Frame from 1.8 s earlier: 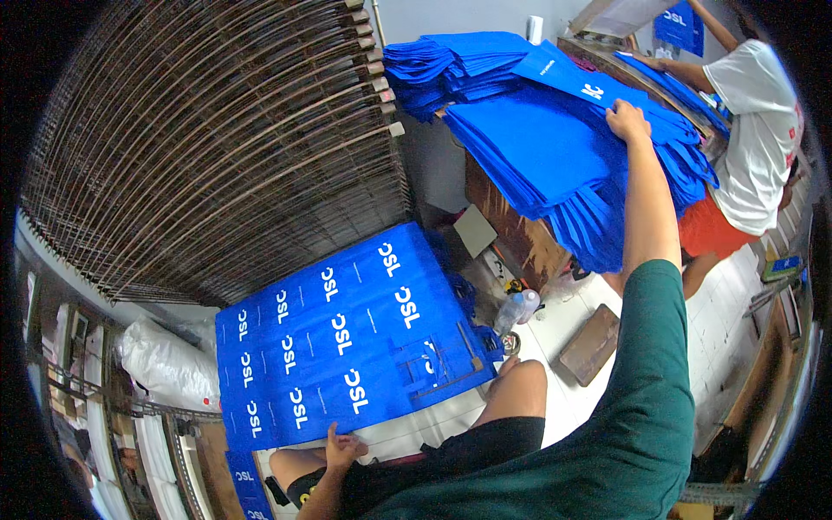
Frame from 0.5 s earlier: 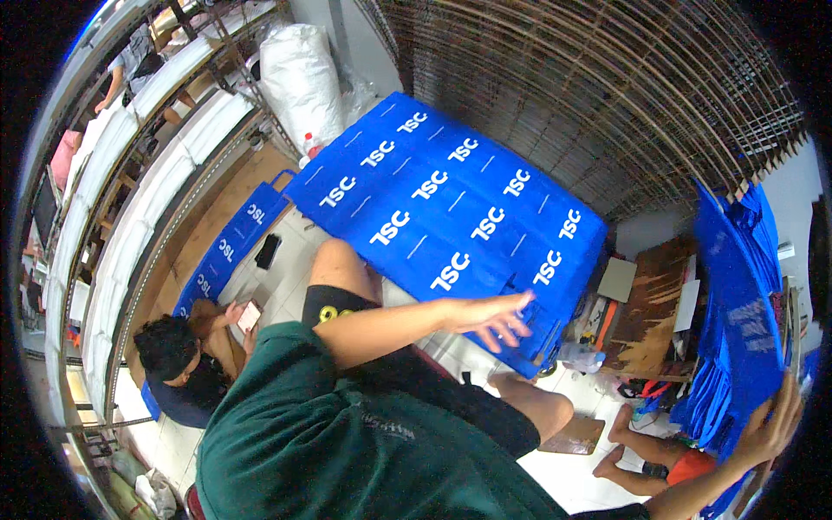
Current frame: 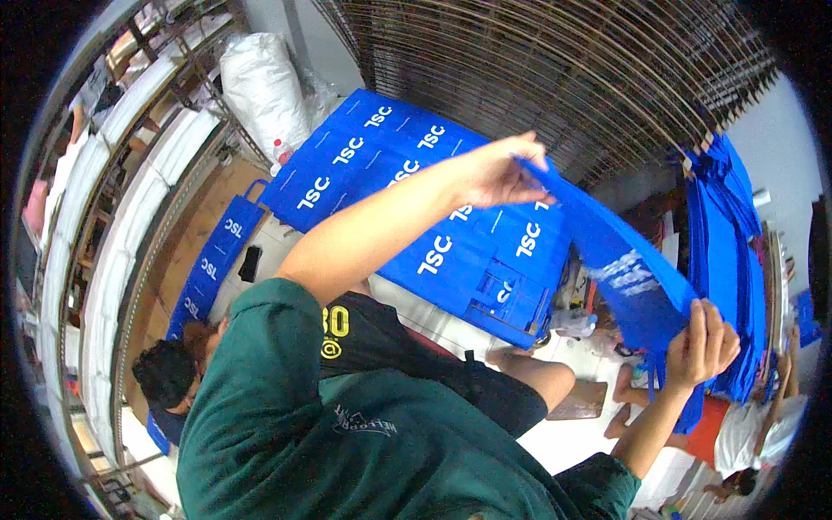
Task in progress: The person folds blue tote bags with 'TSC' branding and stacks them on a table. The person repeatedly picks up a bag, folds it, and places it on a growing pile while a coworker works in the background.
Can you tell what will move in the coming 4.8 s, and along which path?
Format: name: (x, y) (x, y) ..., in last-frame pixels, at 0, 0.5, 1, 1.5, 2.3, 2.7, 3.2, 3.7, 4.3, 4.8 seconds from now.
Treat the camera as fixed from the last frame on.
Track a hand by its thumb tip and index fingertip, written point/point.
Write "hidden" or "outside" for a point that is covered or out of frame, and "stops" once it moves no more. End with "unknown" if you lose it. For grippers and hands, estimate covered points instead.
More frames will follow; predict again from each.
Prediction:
blue printed tote bag: (630, 277) (567, 225) (492, 307) (496, 301) (496, 299) (502, 292) stops
metal wire drying rack shelf: hidden hidden hidden hidden hidden hidden (537, 90) (521, 156) (448, 204) (422, 209)
blue printed tote bag: hidden hidden hidden hidden hidden hidden hidden (764, 291) (744, 266) (706, 239)
left hand: (549, 164)/(544, 142) (566, 165)/(561, 89) (442, 276)/(441, 263) (448, 287)/(446, 268) (445, 287)/(444, 275) (492, 232)/(487, 215) (566, 38)/(558, 49) (517, 110)/(516, 110) (442, 262)/(438, 274) (513, 256)/(513, 270)
right hand: (704, 318)/(701, 302) (566, 338)/(546, 306) (554, 332)/(554, 319) (535, 341)/(538, 340) (534, 339)/(536, 342) (574, 334)/(575, 338) (769, 365)/(759, 364) (768, 322)/(772, 327) (766, 286)/(774, 284) unknown

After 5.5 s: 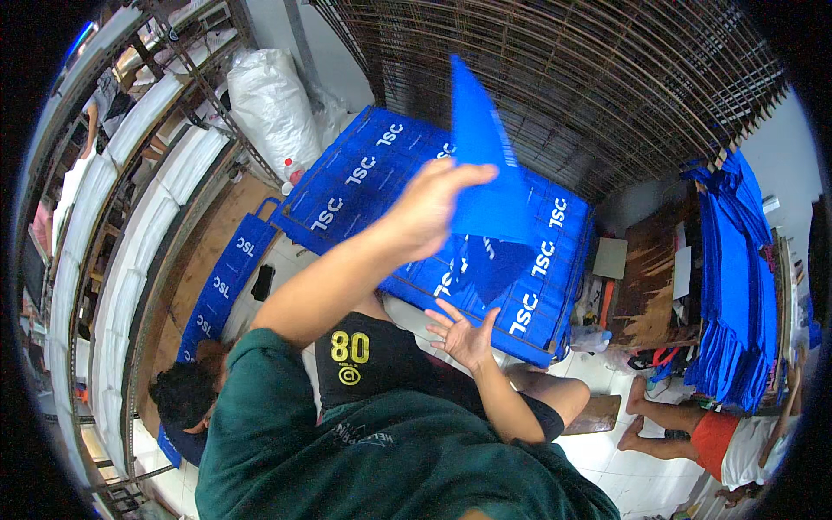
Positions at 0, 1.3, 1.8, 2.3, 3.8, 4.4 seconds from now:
blue printed tote bag: (489, 182) (362, 134) (374, 138) (386, 135) (400, 132) (400, 132)
left hand: (493, 170)/(504, 175) (312, 131)/(315, 117) (379, 158)/(369, 154) (387, 153)/(380, 154) (326, 259)/(329, 233) (392, 319)/(389, 294)
right hand: (504, 312)/(443, 304) (464, 154)/(466, 144) (444, 153)/(451, 145) (453, 153)/(461, 142) (679, 346)/(687, 342) (773, 388)/(764, 372)

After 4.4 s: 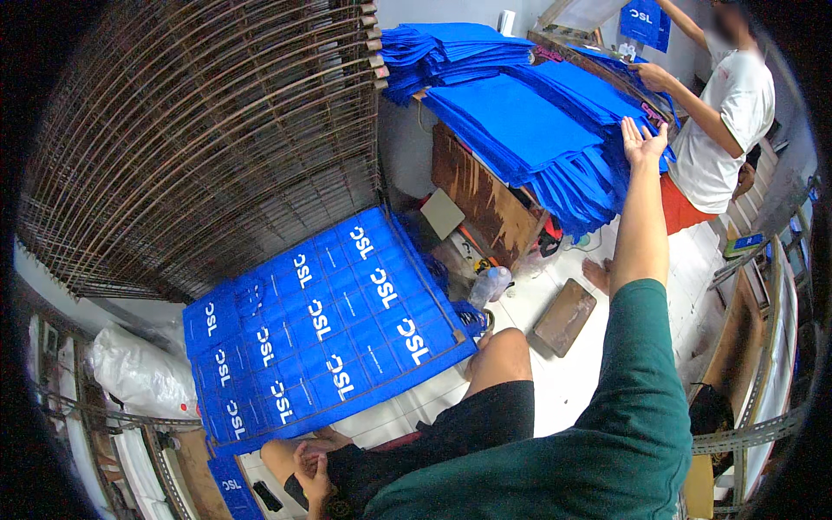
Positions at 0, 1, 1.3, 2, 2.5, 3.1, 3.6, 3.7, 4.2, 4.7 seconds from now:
left hand: (323, 456)/(303, 442) (387, 447)/(370, 431) (382, 440)/(366, 426) (408, 425)/(398, 410) (419, 428)/(405, 413) (417, 428)/(404, 414) (419, 429)/(406, 414) stops
right hand: (665, 124)/(642, 126) (493, 146)/(514, 117) (487, 162)/(509, 132) unknown

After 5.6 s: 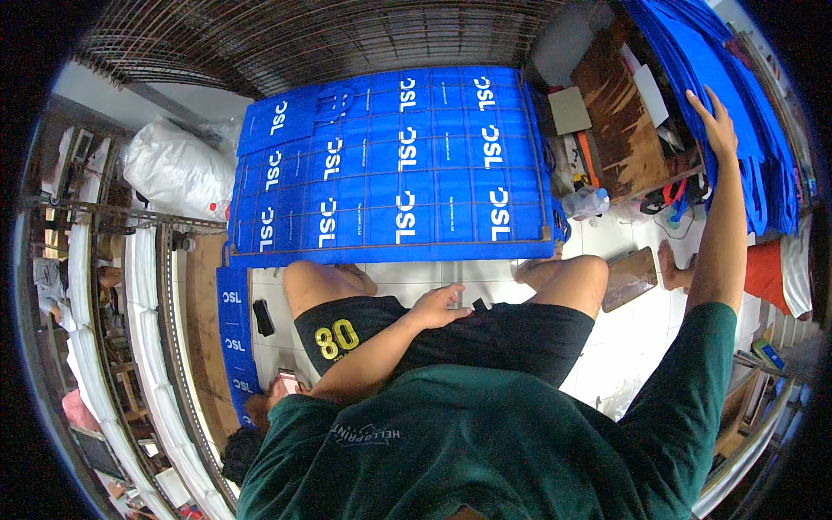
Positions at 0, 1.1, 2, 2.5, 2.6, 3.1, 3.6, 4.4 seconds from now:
blue printed tote bag: hidden hidden hidden (786, 113) (777, 92) hidden (374, 209) (378, 236)
left hand: (471, 314)/(463, 289) (472, 315)/(464, 290) (461, 312)/(453, 291) (466, 310)/(457, 288) (464, 310)/(455, 289) (481, 211)/(559, 247) (365, 218)/(349, 151) (366, 240)/(361, 210)
right hand: (690, 97)/(709, 88) (692, 98)/(708, 88) (788, 144)/(769, 131) (776, 154)/(772, 154) (768, 136)/(770, 133) (742, 193)/(726, 141) (685, 251)/(699, 170) (532, 250)/(528, 219)

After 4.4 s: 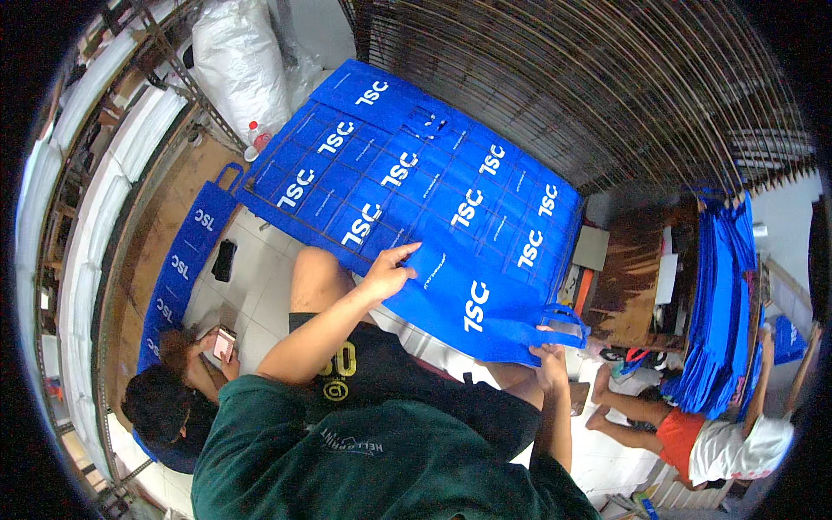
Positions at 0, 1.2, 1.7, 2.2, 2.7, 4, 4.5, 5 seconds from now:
blue printed tote bag: (468, 299) (431, 127) (431, 127) (434, 131) (433, 131) (429, 120) stops
left hand: (413, 275)/(422, 245) (450, 227)/(450, 204) (453, 230)/(452, 207) (454, 231)/(452, 208) (455, 231)/(453, 212) (422, 279)/(423, 252) (428, 337)/(432, 305) (432, 346)/(430, 321)
right hand: (531, 354)/(539, 328) (474, 158)/(484, 148) (485, 148)/(490, 156) (504, 168)/(510, 173) (498, 171)/(514, 185) (498, 340)/(500, 326) (496, 368)/(504, 355) (495, 361)/(504, 346)

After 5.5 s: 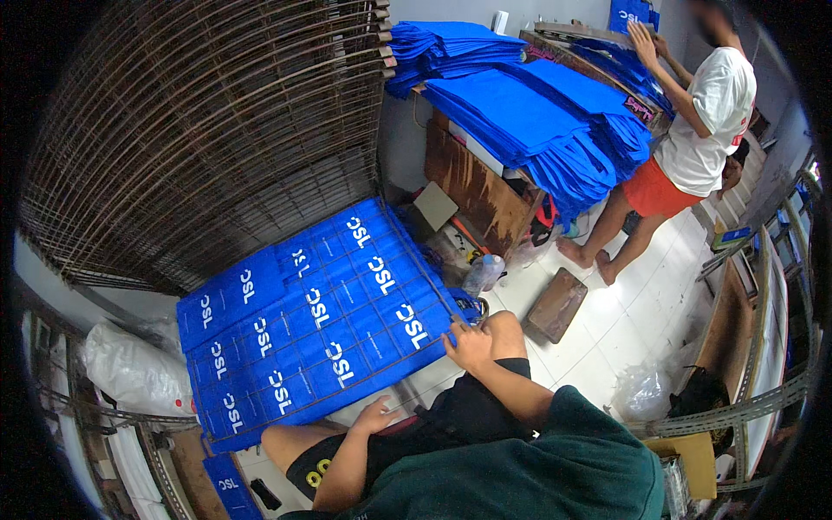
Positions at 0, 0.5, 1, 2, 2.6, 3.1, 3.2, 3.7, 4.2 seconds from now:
blue printed tote bag: (621, 65) (621, 65) (621, 65) (621, 65) (570, 81) (562, 94) (542, 98) (286, 284) (322, 372)
left hand: (401, 413)/(387, 398) (403, 414)/(389, 399) (399, 408)/(386, 400) (392, 422)/(379, 410) (390, 422)/(376, 415) (391, 399)/(381, 394) (403, 389)/(394, 377) (400, 360)/(469, 362) (337, 409)/(338, 394)
right hand: (445, 339)/(454, 325) (448, 350)/(454, 333) (603, 123)/(598, 120) (629, 98)/(616, 106) (606, 86)/(599, 98) (626, 132)/(630, 117) (624, 125)/(625, 106) (472, 151)/(457, 75) (458, 322)/(427, 298)

